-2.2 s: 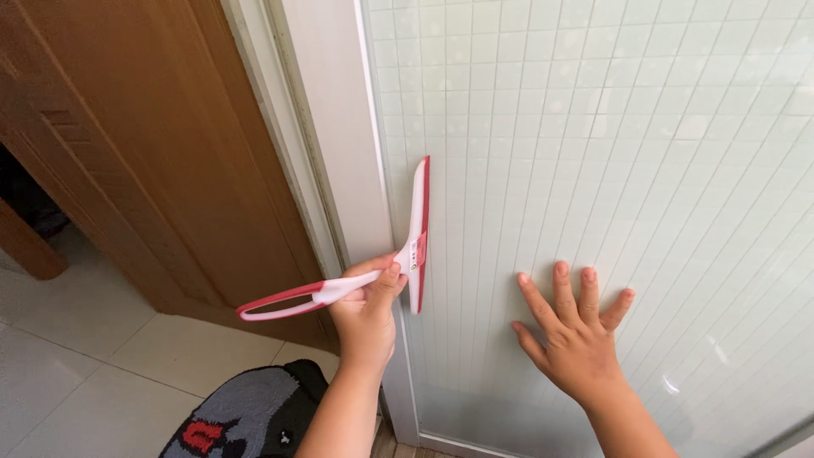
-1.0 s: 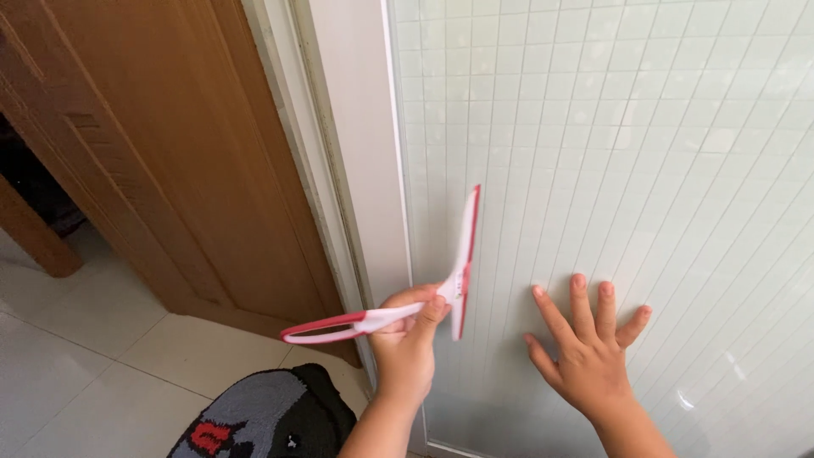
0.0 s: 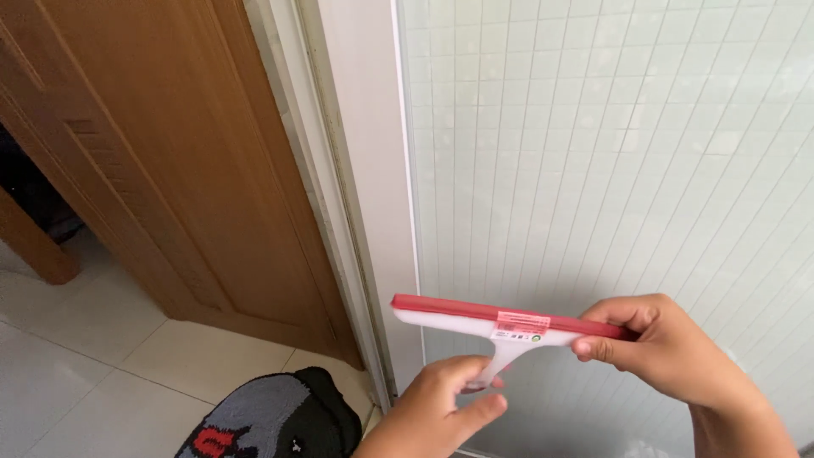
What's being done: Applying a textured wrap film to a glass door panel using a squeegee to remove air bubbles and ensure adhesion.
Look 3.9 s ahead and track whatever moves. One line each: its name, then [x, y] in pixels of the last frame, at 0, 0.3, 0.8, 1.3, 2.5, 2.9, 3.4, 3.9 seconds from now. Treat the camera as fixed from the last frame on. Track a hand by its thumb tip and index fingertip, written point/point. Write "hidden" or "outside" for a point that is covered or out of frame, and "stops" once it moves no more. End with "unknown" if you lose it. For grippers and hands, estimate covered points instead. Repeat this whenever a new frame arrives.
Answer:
red and white squeegee: [515, 337] [506, 254] [554, 217] [462, 220] [444, 215] [447, 216] [451, 219] [457, 223]
left hand: [495, 388]/[503, 368] [502, 309]/[507, 343] [520, 294]/[509, 313] [434, 270]/[422, 248] [442, 256]/[436, 222] [438, 259]/[435, 220] [435, 261]/[438, 224] [442, 264]/[445, 230]
right hand: [575, 348]/[575, 353] [635, 302]/[600, 275] [532, 216]/[527, 260] [447, 228]/[504, 249] [436, 212]/[474, 248] [429, 213]/[467, 255] [431, 212]/[464, 262] [441, 221]/[471, 270]

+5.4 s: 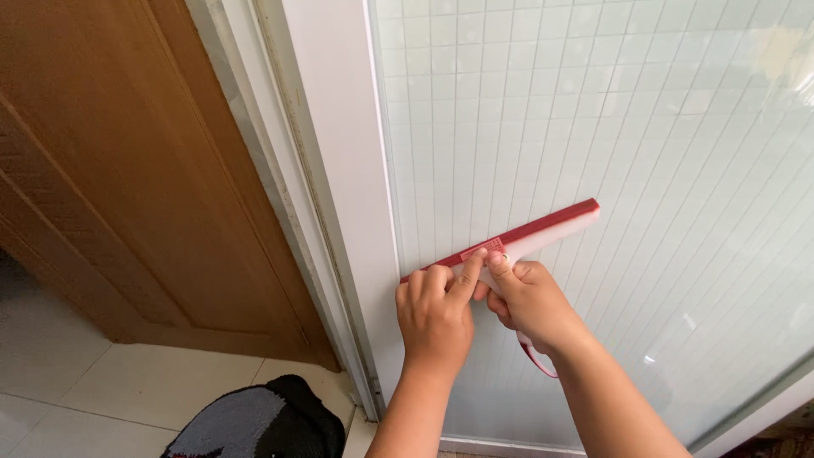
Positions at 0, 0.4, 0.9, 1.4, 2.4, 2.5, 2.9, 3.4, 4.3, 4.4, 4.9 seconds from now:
red and white squeegee: [490, 260] [494, 275] [533, 332] [514, 260] [421, 289] [420, 290] [421, 289] [422, 289] [449, 299] [448, 299] [464, 313]
left hand: [455, 278]/[481, 251] [475, 287]/[490, 266] [513, 336]/[533, 319] [505, 296]/[514, 261] [471, 346]/[416, 288] [468, 344]/[416, 287] [467, 342]/[416, 287] [468, 348]/[421, 294] [484, 353]/[438, 301] [485, 355]/[440, 302] [492, 365]/[458, 311]
right hand: [491, 245]/[479, 299] [504, 257]/[501, 325] [543, 328]/[542, 383] [523, 257]/[523, 311] [416, 298]/[446, 324] [415, 294]/[445, 324] [413, 289]/[446, 318] [416, 290]/[445, 330] [441, 298]/[462, 341] [443, 298]/[463, 342] [462, 308]/[496, 340]

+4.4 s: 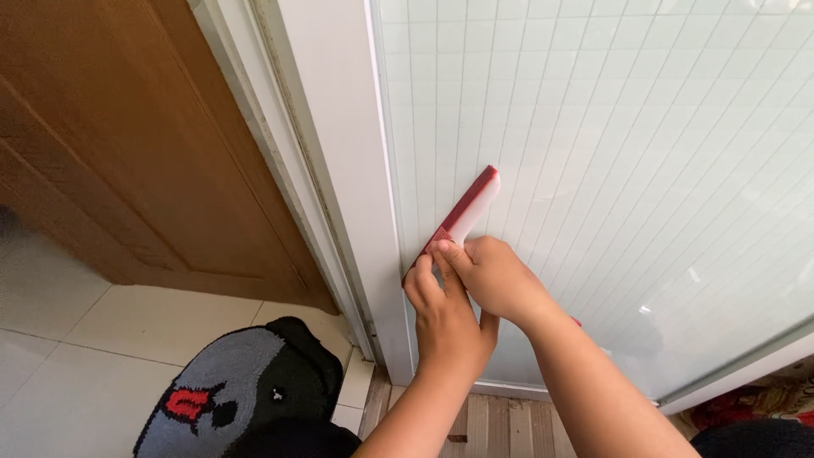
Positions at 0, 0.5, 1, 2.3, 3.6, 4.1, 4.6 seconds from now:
red and white squeegee: [449, 246] [465, 261] [476, 273] [506, 220] [503, 254] [488, 294] [486, 297]
left hand: [486, 304]/[440, 249] [492, 314]/[458, 258] [485, 315]/[470, 267] [523, 278]/[505, 227] [495, 309]/[508, 253] [488, 347]/[494, 292] [485, 349]/[491, 296]
right hand: [443, 244]/[463, 291] [464, 256]/[499, 290] [478, 269]/[505, 306] [518, 208]/[531, 265] [514, 250]/[495, 291] [497, 292]/[476, 327] [494, 296]/[475, 331]

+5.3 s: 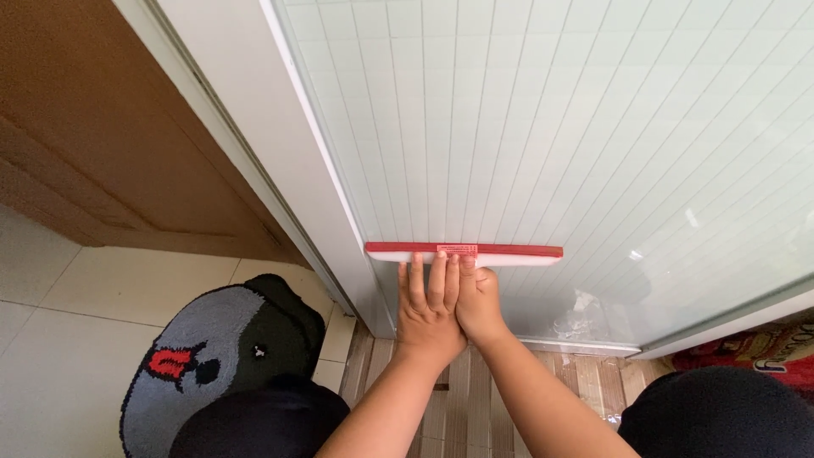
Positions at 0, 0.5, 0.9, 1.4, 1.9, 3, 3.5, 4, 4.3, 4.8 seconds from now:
red and white squeegee: [457, 257] [457, 259] [460, 318] [465, 319] [529, 270] [514, 288] [515, 291] [512, 293] [505, 326] [505, 321]
left hand: [458, 307]/[459, 258] [456, 308]/[459, 259] [453, 350]/[458, 297] [468, 372]/[466, 316] [527, 321]/[531, 276] [511, 332]/[517, 290] [514, 331]/[519, 292] [517, 335]/[522, 295] [509, 388]/[508, 329] [499, 382]/[505, 322]
right hand: [467, 252]/[448, 291] [466, 257]/[447, 295] [470, 307]/[440, 331] [470, 315]/[462, 345] [543, 267]/[542, 313] [523, 289]/[504, 318] [522, 289]/[508, 320] [520, 290]/[507, 322] [516, 318]/[498, 343] [507, 319]/[517, 354]

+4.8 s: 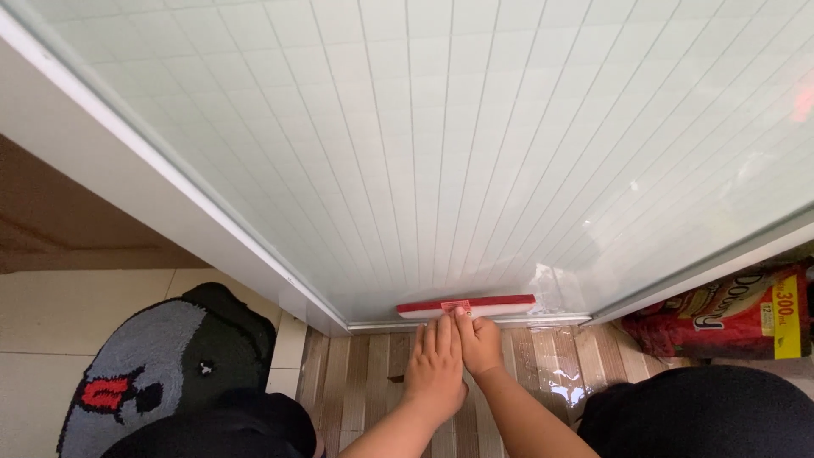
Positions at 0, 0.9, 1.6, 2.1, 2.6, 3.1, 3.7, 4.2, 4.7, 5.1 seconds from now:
red and white squeegee: [457, 312] [398, 267] [388, 252] [390, 251] [395, 255] [395, 263] [397, 267] [399, 320] [370, 307] [337, 285]
left hand: [455, 375]/[455, 314] [367, 317]/[361, 303] [402, 322]/[319, 252] [405, 320]/[323, 256] [407, 323]/[329, 261] [409, 328]/[337, 269] [410, 330]/[339, 273] [433, 360]/[370, 313] [420, 332]/[343, 316] [401, 320]/[328, 293]
right hand: [459, 309]/[471, 344] [381, 264]/[391, 317] [375, 243]/[375, 285] [380, 245]/[384, 281] [382, 252]/[388, 285] [386, 262]/[391, 291] [389, 265]/[395, 295] [392, 313]/[420, 351] [373, 309]/[417, 325] [336, 295]/[378, 317]

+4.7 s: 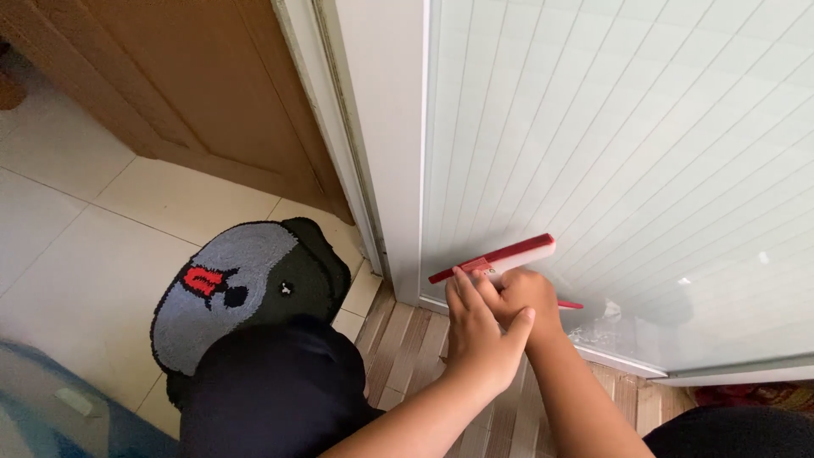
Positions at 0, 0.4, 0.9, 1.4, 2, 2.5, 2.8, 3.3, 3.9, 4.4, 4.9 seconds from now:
red and white squeegee: [480, 272] [465, 241] [448, 249] [447, 244] [451, 249] [465, 259] [495, 309] [533, 291] [580, 230] [558, 251] [545, 311]
left hand: [528, 308]/[454, 272] [525, 288]/[455, 246] [498, 274]/[436, 254] [487, 277]/[441, 241] [492, 294]/[455, 250] [507, 314]/[472, 262] [520, 348]/[495, 303] [591, 378]/[547, 286] [645, 324]/[603, 228] [627, 348]/[620, 259] [570, 372]/[566, 313]
right hand: [477, 276]/[515, 304] [459, 250]/[485, 283] [440, 265]/[462, 283] [439, 261]/[456, 279] [442, 266]/[454, 288] [453, 278]/[465, 296] [454, 284]/[463, 293] [504, 297]/[504, 292] [503, 282]/[520, 312] [492, 338]/[492, 364] unknown

